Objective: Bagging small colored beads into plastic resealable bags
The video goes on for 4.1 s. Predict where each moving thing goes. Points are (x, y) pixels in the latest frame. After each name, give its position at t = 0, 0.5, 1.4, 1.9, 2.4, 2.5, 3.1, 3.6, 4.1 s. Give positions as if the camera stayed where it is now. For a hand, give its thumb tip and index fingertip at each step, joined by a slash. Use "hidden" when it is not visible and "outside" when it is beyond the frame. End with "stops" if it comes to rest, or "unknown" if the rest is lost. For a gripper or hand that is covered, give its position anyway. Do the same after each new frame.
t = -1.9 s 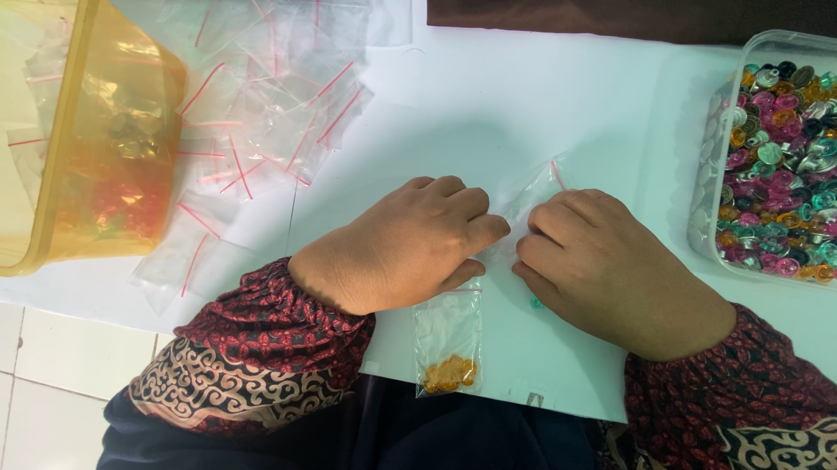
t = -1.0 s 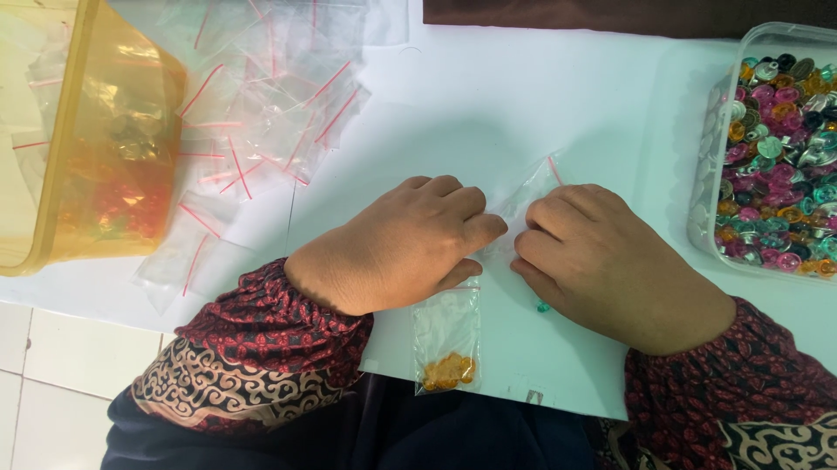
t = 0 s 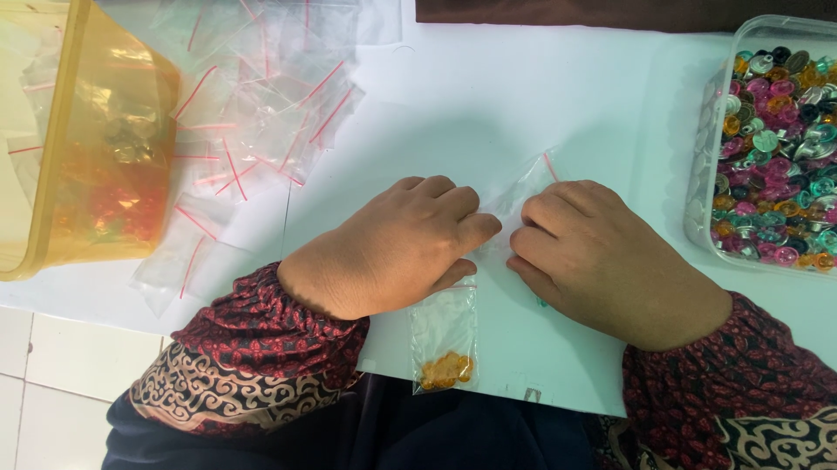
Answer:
right hand: (513, 256)/(548, 265) (512, 257)/(545, 265) (511, 257)/(543, 262) (512, 253)/(548, 263) (514, 252)/(549, 262) (515, 251)/(550, 261) (517, 257)/(537, 261) (569, 234)/(544, 224) (568, 248)/(561, 227)

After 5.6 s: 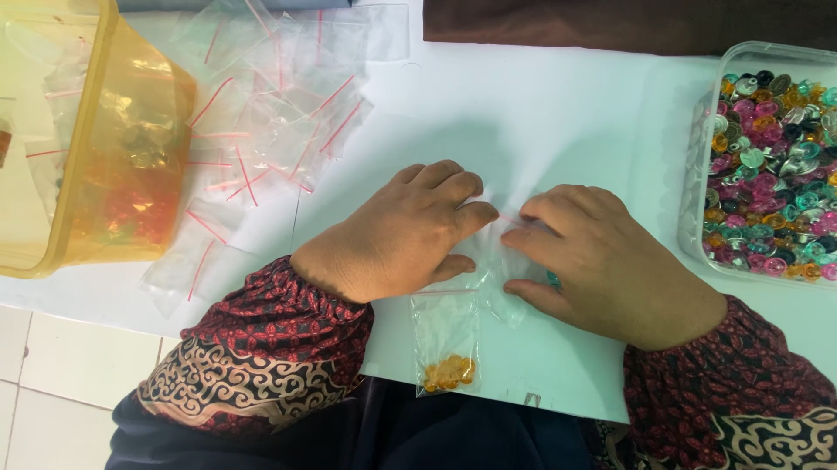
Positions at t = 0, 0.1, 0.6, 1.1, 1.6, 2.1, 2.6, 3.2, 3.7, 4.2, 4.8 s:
left hand: (466, 269)/(490, 216) (467, 270)/(490, 215) (468, 267)/(494, 217) (473, 273)/(493, 235) (468, 272)/(485, 239) stops
right hand: (514, 292)/(511, 246) (515, 291)/(511, 248) (517, 246)/(523, 249) (509, 263)/(512, 255) (509, 269)/(511, 258) (510, 267)/(521, 262) stops

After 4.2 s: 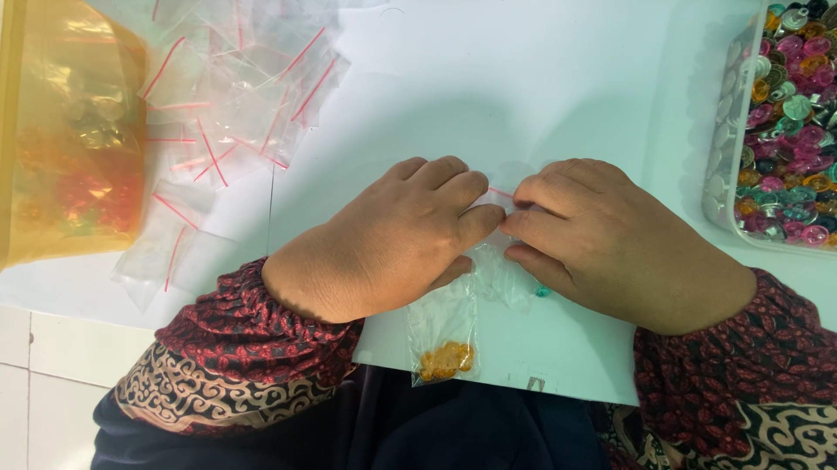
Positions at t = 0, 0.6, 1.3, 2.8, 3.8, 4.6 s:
empty clear zip bag: (505, 239) (504, 239) (504, 240) (504, 240) (512, 225) (523, 197)
left hand: (462, 263)/(484, 219) (462, 265)/(483, 220) (461, 267)/(481, 222) (462, 270)/(481, 222) (456, 246)/(477, 189) (461, 276)/(487, 172)
right hand: (512, 248)/(516, 237) (515, 249)/(518, 237) (513, 248)/(521, 238) (512, 248)/(526, 239) (536, 231)/(540, 174) (560, 178)/(560, 184)

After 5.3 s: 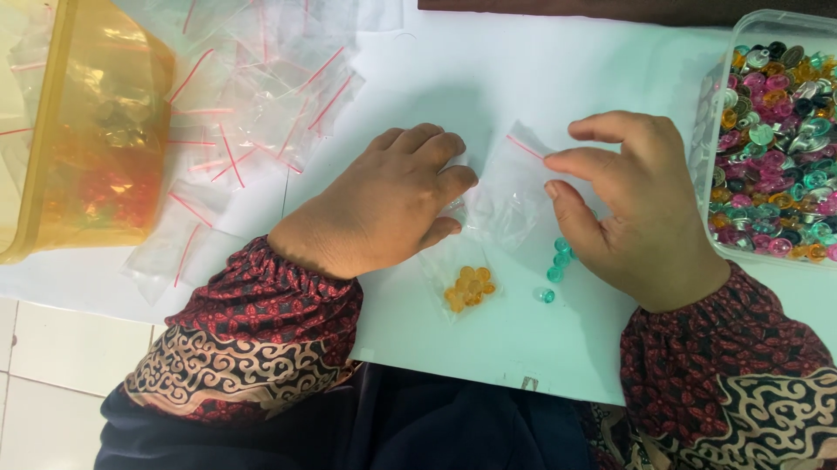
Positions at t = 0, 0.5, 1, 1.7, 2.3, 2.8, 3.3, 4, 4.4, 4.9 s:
zip bag with orange beads: (455, 264) (454, 260) (453, 262) (452, 264) (449, 266) (462, 236) (484, 202) (488, 231) (492, 225) (488, 236)
empty clear zip bag: (511, 187) (511, 187) (509, 189) (510, 191) (515, 187) (531, 188) (561, 186) (574, 167) stops
left hand: (453, 229)/(467, 181) (447, 229)/(456, 192) (439, 212)/(446, 212) (431, 220)/(438, 227) (450, 236)/(453, 213) (475, 204)/(463, 174) (476, 192)/(472, 184) (490, 232)/(473, 219) (482, 226)/(478, 225) (488, 245)/(460, 228)
right hand: (556, 181)/(550, 162) (519, 223)/(520, 217) (518, 227)/(517, 217) (519, 229)/(516, 217) (486, 284)/(496, 253) (484, 257)/(520, 274) (510, 234)/(530, 243) (513, 241)/(511, 235) (533, 230)/(530, 226) (520, 245)/(517, 216)

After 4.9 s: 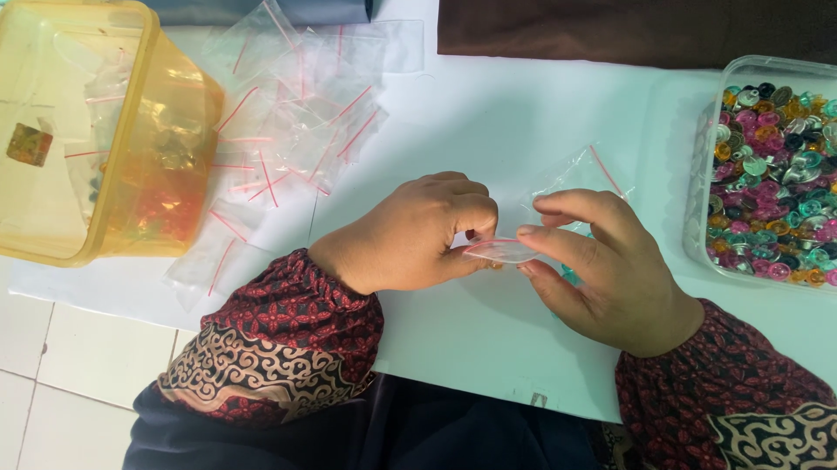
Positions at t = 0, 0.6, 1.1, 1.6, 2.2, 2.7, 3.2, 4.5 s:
zip bag with orange beads: (500, 253) (496, 255) (495, 255) (494, 255) (491, 257) (494, 261) (493, 262) (519, 236)
left hand: (499, 262)/(474, 246) (490, 259)/(469, 248) (496, 259)/(468, 249) (494, 263)/(467, 248) (493, 268)/(468, 248) (493, 271)/(476, 249) (491, 268)/(476, 248) (507, 242)/(519, 216)
right hand: (529, 262)/(526, 235) (524, 265)/(517, 243) (523, 265)/(518, 247) (521, 262)/(518, 247) (520, 263)/(513, 251) (512, 267)/(499, 253) (505, 271)/(510, 264) (545, 229)/(541, 227)

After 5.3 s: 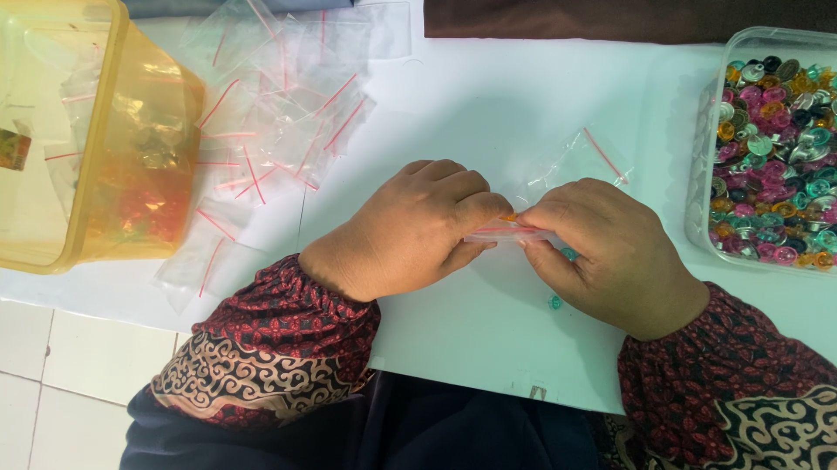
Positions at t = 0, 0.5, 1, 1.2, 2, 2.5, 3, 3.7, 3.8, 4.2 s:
zip bag with orange beads: (507, 230) (494, 249) stops
left hand: (497, 235)/(506, 214) (480, 263)/(495, 225) stops
right hand: (535, 230)/(518, 223) (503, 264)/(496, 256) (505, 262)/(502, 260) (507, 261)/(504, 259) (504, 259)/(512, 261) (506, 261)/(509, 260) (507, 258)/(516, 260) stops

